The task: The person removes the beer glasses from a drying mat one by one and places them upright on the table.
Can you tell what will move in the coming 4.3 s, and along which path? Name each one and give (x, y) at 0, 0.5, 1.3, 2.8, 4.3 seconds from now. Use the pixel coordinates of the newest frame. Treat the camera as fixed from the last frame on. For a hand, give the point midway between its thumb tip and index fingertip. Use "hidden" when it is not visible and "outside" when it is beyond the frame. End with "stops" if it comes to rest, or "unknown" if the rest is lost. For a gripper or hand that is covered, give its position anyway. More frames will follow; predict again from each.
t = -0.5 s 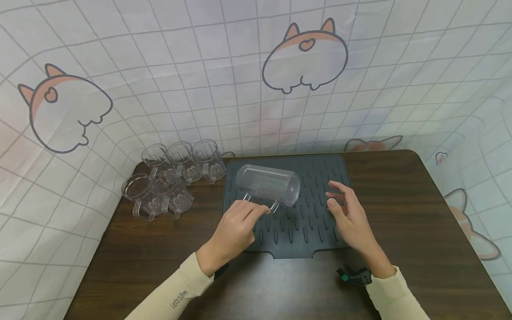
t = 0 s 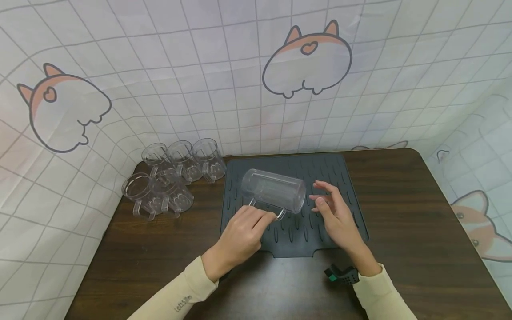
clear beer mug with handle: (274, 191) (279, 197) (283, 200) (281, 199) (296, 183)
left hand: (266, 214) (276, 221) (283, 224) (284, 224) (251, 194)
right hand: (313, 190) (308, 194) (303, 198) (302, 195) (320, 184)

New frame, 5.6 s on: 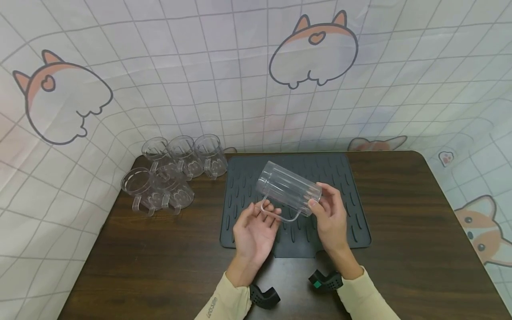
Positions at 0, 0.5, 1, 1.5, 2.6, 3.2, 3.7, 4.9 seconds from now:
clear beer mug with handle: (289, 188) (287, 189) (289, 188) (282, 186) (242, 179) (220, 178) (207, 183) hidden
left hand: (259, 202) (260, 201) (263, 203) (260, 203) (231, 197) (217, 198) (207, 200) unknown
right hand: (311, 192) (309, 192) (311, 190) (312, 184) (338, 185) (344, 200) (345, 216) unknown

